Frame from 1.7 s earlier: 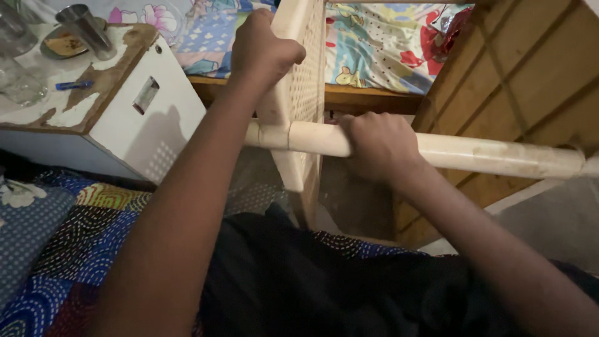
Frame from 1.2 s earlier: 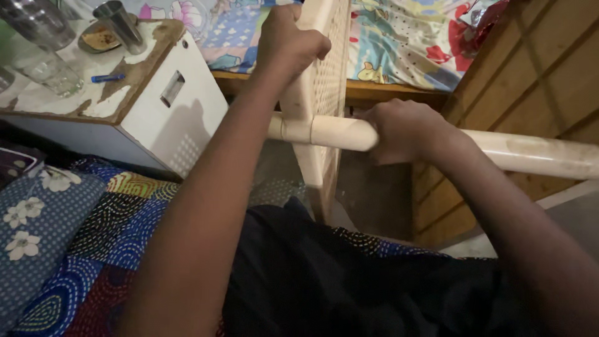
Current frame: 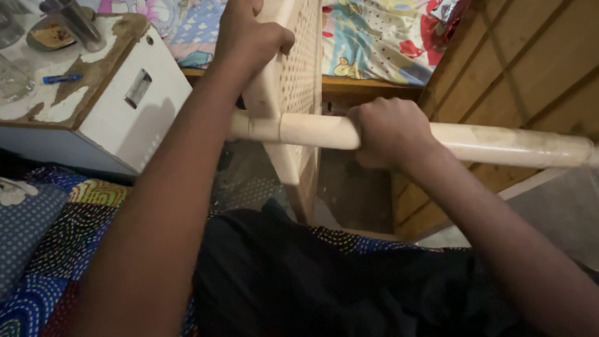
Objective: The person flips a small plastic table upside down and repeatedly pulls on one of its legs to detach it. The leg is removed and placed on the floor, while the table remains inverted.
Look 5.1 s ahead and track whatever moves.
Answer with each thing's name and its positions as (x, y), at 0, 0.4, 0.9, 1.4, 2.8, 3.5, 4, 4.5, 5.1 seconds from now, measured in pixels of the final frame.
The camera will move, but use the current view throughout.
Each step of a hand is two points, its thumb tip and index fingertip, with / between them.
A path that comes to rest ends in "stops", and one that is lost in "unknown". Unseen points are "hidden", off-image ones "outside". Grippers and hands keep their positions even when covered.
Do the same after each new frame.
left hand: (285, 46)/(269, 16) (288, 47)/(278, 26) (286, 47)/(276, 30) (284, 49)/(276, 30) (287, 47)/(277, 29) (285, 47)/(275, 21) (283, 45)/(277, 24) stops
right hand: (368, 150)/(357, 132) (360, 172)/(363, 157) (322, 128)/(321, 107) (329, 134)/(322, 121) (319, 134)/(311, 122) (317, 160)/(315, 132) (318, 160)/(327, 147) (342, 133)/(334, 117) (333, 146)/(332, 123)

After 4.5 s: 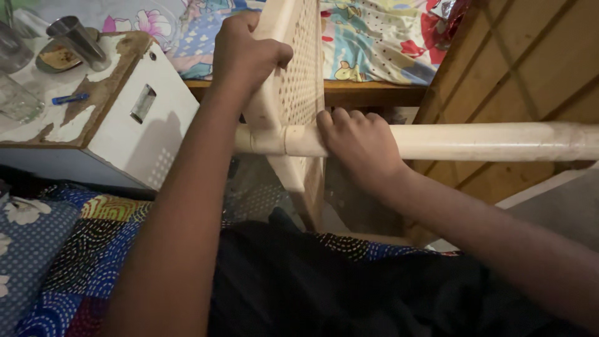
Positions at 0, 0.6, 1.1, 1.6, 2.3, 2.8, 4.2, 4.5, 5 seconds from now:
right hand: (342, 141)/(334, 125) (334, 154)/(332, 131) (345, 161)/(328, 141) (344, 168)/(331, 147) (336, 131)/(337, 125) (337, 143)/(331, 132) (322, 137)/(313, 108) (328, 134)/(323, 120) (331, 143)/(321, 125)

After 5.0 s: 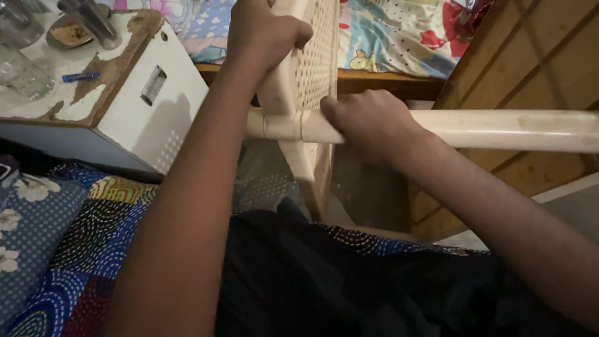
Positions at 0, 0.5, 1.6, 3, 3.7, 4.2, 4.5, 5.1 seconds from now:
cream plastic tube table leg: (447, 128) (455, 128) (460, 130) (455, 130) (457, 130) (454, 123) (456, 130) (464, 142)
left hand: (301, 38)/(288, 20) (300, 39)/(289, 14) (305, 33)/(295, 12) (301, 41)/(290, 17) (303, 41)/(290, 19) (303, 42)/(285, 32) (303, 39)/(287, 30) (306, 39)/(297, 19)
right hand: (348, 132)/(339, 113) (353, 138)/(340, 123) (347, 159)/(328, 122) (339, 131)/(338, 121) (336, 165)/(333, 139) (350, 115)/(351, 109) (351, 118)/(351, 110) (352, 166)/(357, 153)

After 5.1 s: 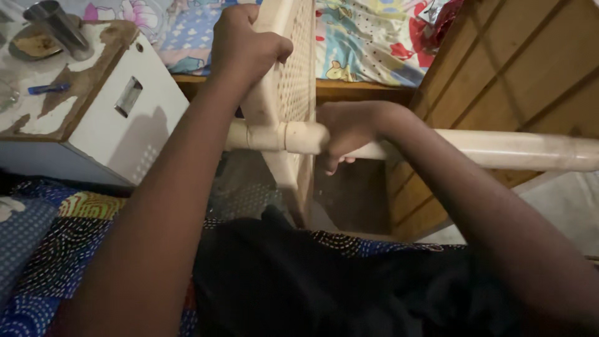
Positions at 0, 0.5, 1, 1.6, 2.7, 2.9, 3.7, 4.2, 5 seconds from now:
cream plastic tube table leg: (433, 146) (439, 142) (450, 141) (442, 148) (451, 137) (449, 138) (450, 136) (446, 140) (450, 134)
left hand: (282, 52)/(272, 33) (284, 48)/(276, 30) stops
right hand: (331, 172)/(336, 160) (333, 148)/(323, 113) (332, 119)/(363, 60) (341, 142)/(336, 129) (344, 168)/(338, 148) (343, 172)/(336, 156) (331, 133)/(330, 123) (329, 145)/(327, 133) (337, 165)/(330, 142)

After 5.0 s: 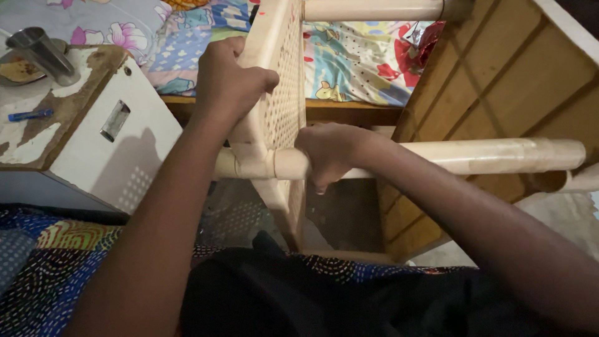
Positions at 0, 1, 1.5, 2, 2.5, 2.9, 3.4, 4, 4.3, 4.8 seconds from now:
small cream plastic table with lattice shelf: (285, 126) (287, 125) (290, 126) (291, 129) (289, 128) (290, 126) (287, 127) (296, 131) outside outside
cream plastic tube table leg: (431, 158) (430, 155) (431, 153) (433, 155) (433, 154) (434, 153) (438, 135) (432, 96) (475, 101) (438, 151)
left hand: (271, 81)/(261, 59) (273, 82)/(261, 60) (273, 80)/(264, 61) (273, 80)/(264, 64) (274, 79)/(264, 65) (275, 79)/(266, 60) (278, 78)/(266, 59) (272, 46)/(271, 31) (332, 136)/(339, 144) (284, 249)/(263, 190)
right hand: (322, 190)/(315, 166) (320, 199)/(323, 186) (319, 177)/(311, 152) (316, 158)/(309, 144) (320, 168)/(316, 159) (335, 205)/(337, 189) (330, 172)/(319, 135) (575, 14)/(476, 23) outside/(563, 39) outside/(572, 89)

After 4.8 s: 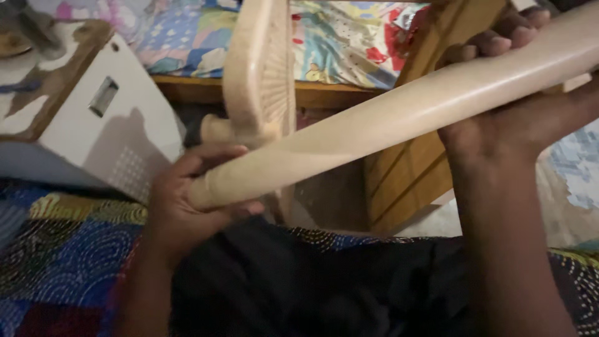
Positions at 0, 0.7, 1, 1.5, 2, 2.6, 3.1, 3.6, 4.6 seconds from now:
small cream plastic table with lattice shelf: (271, 108) (271, 108) (271, 108) (271, 108) (271, 108) (271, 108) (271, 108) (271, 108) (266, 128)
cream plastic tube table leg: (407, 114) (330, 108) (273, 125) (283, 151) (274, 154) (280, 155) (280, 155) (280, 155) hidden
left hand: (261, 207)/(241, 151) (52, 165)/(83, 165) (46, 180)/(63, 190) (148, 191)/(159, 185) (186, 197)/(184, 190) (141, 170)/(139, 155) (123, 114)/(173, 52) (142, 47)/outside (263, 53)/outside
right hand: outside/(532, 56) (592, 71)/(489, 51) (493, 61)/(441, 36) (419, 87)/(399, 81) (367, 94)/(360, 97) (373, 70)/(368, 69) outside outside (468, 23)/outside

